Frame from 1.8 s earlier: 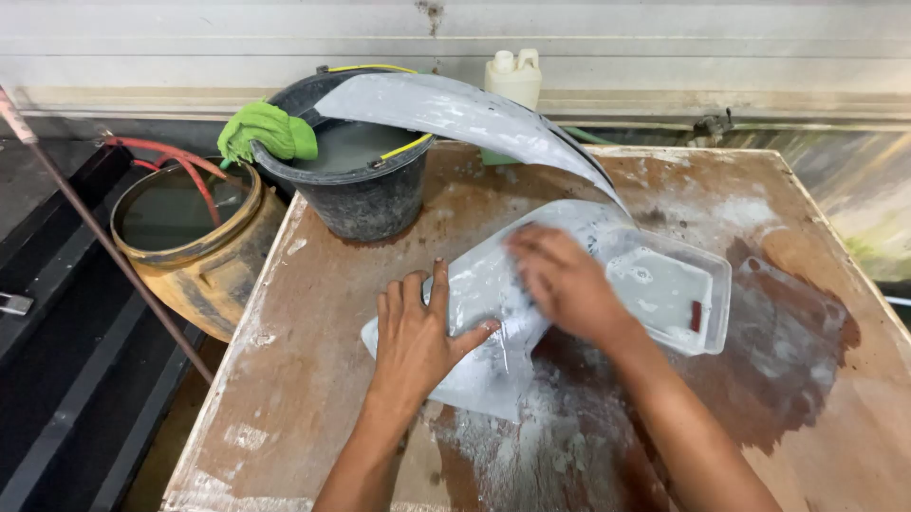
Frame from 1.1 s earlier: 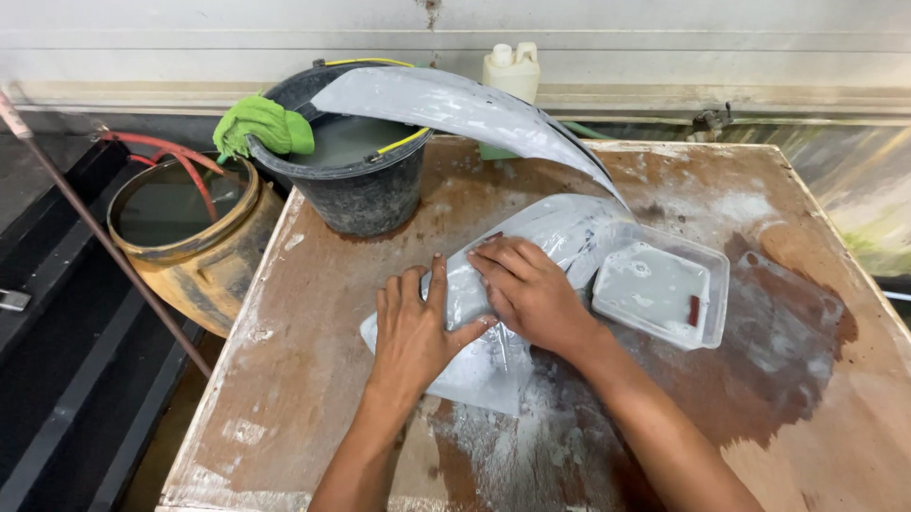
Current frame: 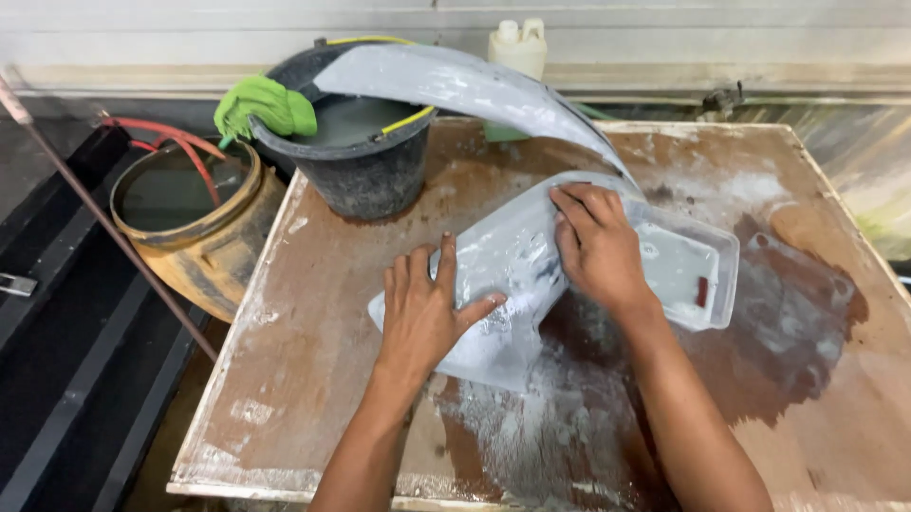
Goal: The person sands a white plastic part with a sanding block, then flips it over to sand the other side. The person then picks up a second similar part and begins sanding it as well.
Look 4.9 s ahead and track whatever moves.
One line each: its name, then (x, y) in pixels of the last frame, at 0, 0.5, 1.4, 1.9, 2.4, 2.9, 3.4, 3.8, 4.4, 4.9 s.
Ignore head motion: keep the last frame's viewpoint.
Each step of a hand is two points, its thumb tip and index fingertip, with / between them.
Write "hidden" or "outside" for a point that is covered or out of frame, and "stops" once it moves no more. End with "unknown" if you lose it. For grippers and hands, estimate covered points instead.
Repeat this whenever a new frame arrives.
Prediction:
small reddish-brown sanding block: (572, 189) (541, 206) (512, 230) (541, 211) (556, 190) (529, 193) (496, 215) (500, 212) (549, 194) (520, 263)
right hand: (560, 216)/(550, 194) (538, 233)/(517, 215) (508, 261)/(492, 246) (538, 238)/(522, 221) (550, 214)/(538, 195) (525, 221)/(513, 206) (499, 248)/(479, 230) (493, 242)/(482, 225) (547, 220)/(533, 204) (521, 298)/(499, 278)

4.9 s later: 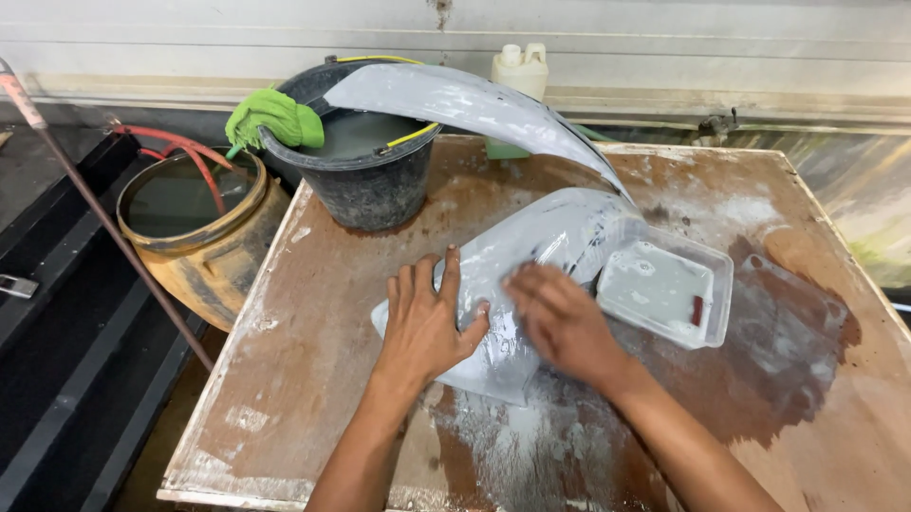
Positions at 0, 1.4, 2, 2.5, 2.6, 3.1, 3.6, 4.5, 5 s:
small reddish-brown sanding block: (522, 272) (536, 209) (537, 205) (497, 228) (504, 224) (547, 198) (556, 193) (540, 204) (541, 204)
left hand: (485, 308)/(454, 250) (505, 341)/(452, 250) stops
right hand: (522, 306)/(501, 286) (532, 238)/(518, 224) (531, 234)/(518, 218) (498, 259)/(483, 260) (506, 257)/(485, 242) (546, 227)/(534, 212) (554, 216)/(540, 200) (537, 231)/(524, 216) (524, 255)/(525, 213)

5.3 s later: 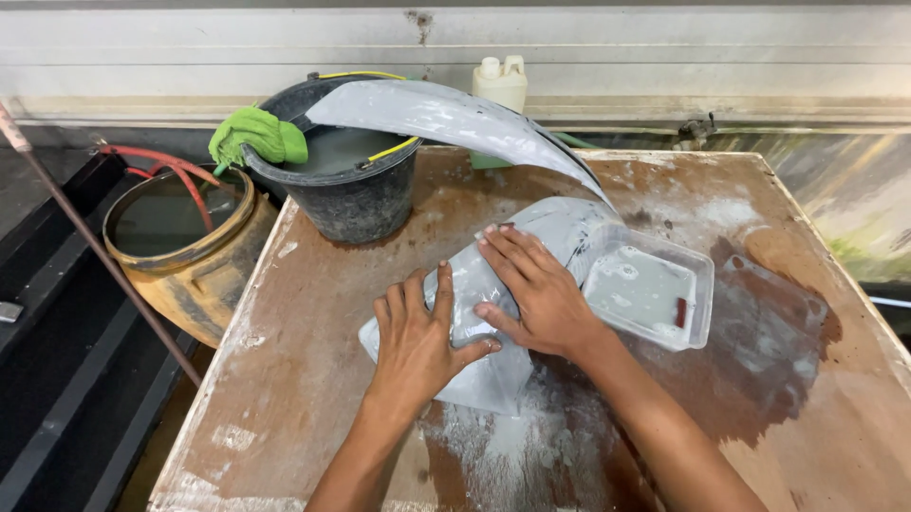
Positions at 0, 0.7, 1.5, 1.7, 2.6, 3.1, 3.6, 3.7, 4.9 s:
small reddish-brown sanding block: (503, 230) (542, 203) (511, 229) (526, 218) (538, 206) (537, 210) (498, 236) (492, 241) (508, 246)
right hand: (472, 306)/(478, 244) (538, 233)/(529, 215) (507, 260)/(491, 238) (522, 247)/(510, 226) (540, 236)/(525, 212) (534, 245)/(513, 224) (498, 272)/(473, 250) (502, 272)/(478, 250) (510, 284)/(486, 262)

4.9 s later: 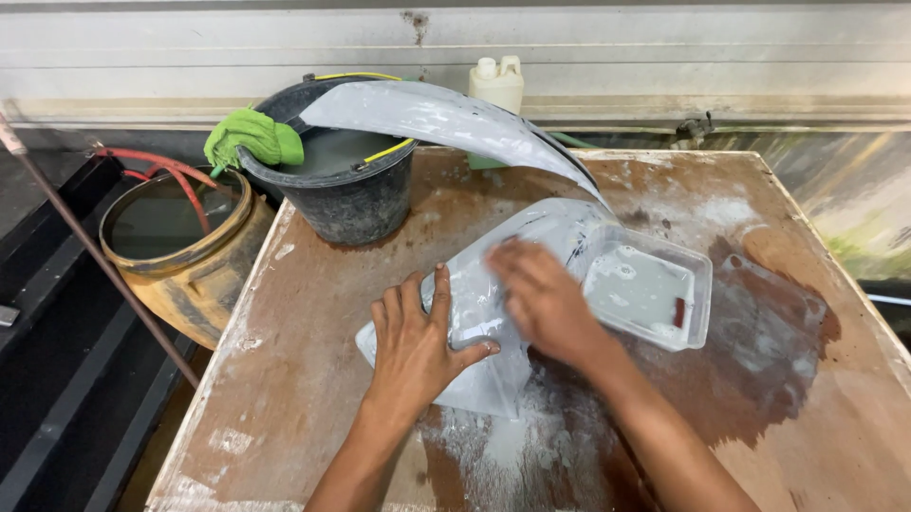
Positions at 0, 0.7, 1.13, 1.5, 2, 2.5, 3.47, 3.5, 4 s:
small reddish-brown sanding block: (505, 246) (539, 219) (535, 219) (538, 219) (537, 223) (494, 257) (541, 226) (541, 226) (552, 222)
left hand: (492, 350)/(444, 266) (493, 349)/(445, 267) (493, 349)/(444, 265) (492, 349)/(444, 267) (494, 347)/(444, 265) (489, 345)/(437, 264) (499, 340)/(444, 258) (500, 334)/(442, 255) (477, 334)/(433, 245)
right hand: (508, 284)/(483, 262) (539, 251)/(520, 225) (531, 255)/(511, 230) (540, 251)/(522, 227) (534, 260)/(519, 238) (498, 298)/(473, 276) (538, 261)/(519, 234) (539, 261)/(520, 234) (543, 256)/(531, 225)

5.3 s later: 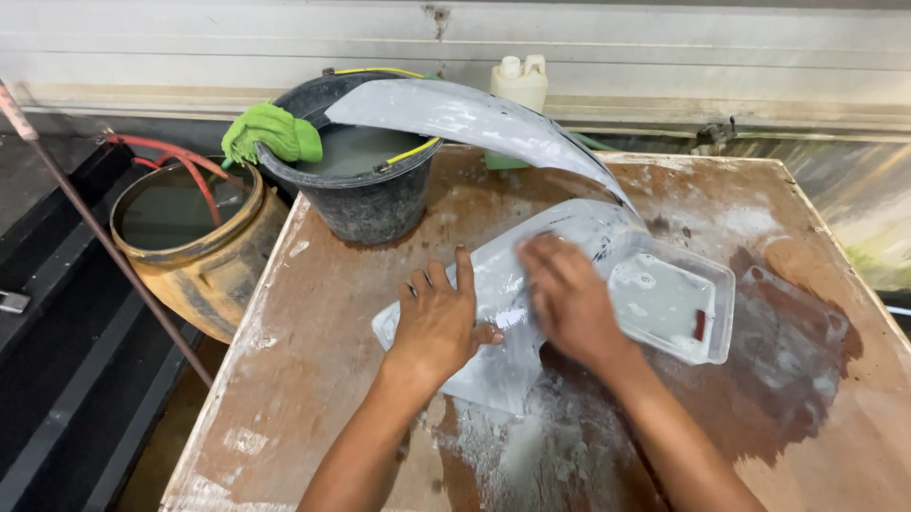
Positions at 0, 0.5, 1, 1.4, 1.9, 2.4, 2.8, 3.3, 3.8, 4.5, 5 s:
small reddish-brown sanding block: (539, 239) (503, 260) (547, 229) (548, 228) (504, 257) (539, 234) (548, 228) (507, 253) (521, 246) (500, 262) (559, 226)
left hand: (495, 336)/(456, 252) (499, 338)/(458, 255) (500, 340)/(461, 256) (506, 336)/(466, 264) (508, 373)/(464, 263) stops
right hand: (534, 276)/(513, 251) (502, 303)/(478, 274) (544, 266)/(525, 237) (542, 260)/(526, 233) (505, 298)/(482, 271) (542, 270)/(519, 244) (544, 260)/(526, 233) (507, 294)/(486, 267) (521, 281)/(498, 259) (508, 303)/(480, 277) (557, 259)/(538, 231)

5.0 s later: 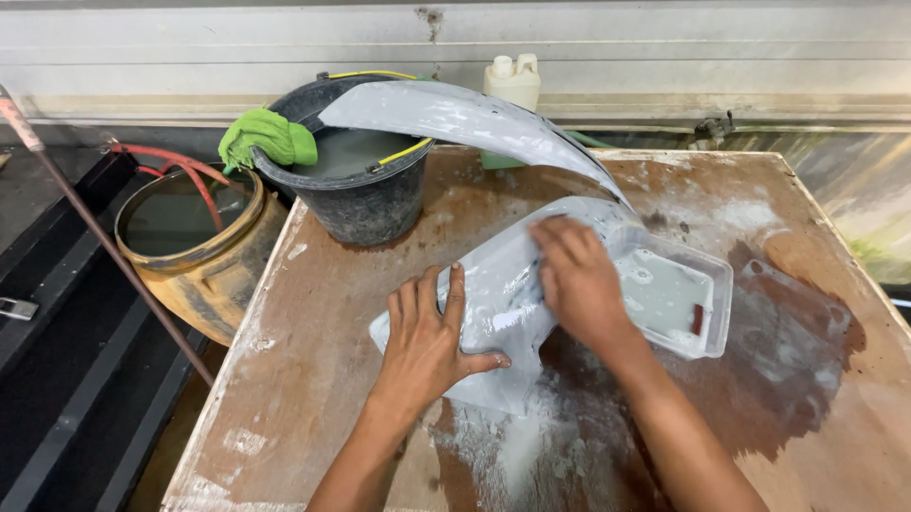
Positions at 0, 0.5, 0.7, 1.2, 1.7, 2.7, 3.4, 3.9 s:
small reddish-brown sanding block: (551, 222) (560, 222) (502, 256) (549, 232) (581, 212) (570, 217) (500, 254) (550, 240)
right hand: (550, 254)/(530, 227) (552, 254)/(539, 231) (504, 294)/(483, 272) (549, 259)/(530, 242) (578, 241)/(562, 214) (564, 250)/(550, 221) (510, 292)/(482, 271) (554, 277)/(529, 252)

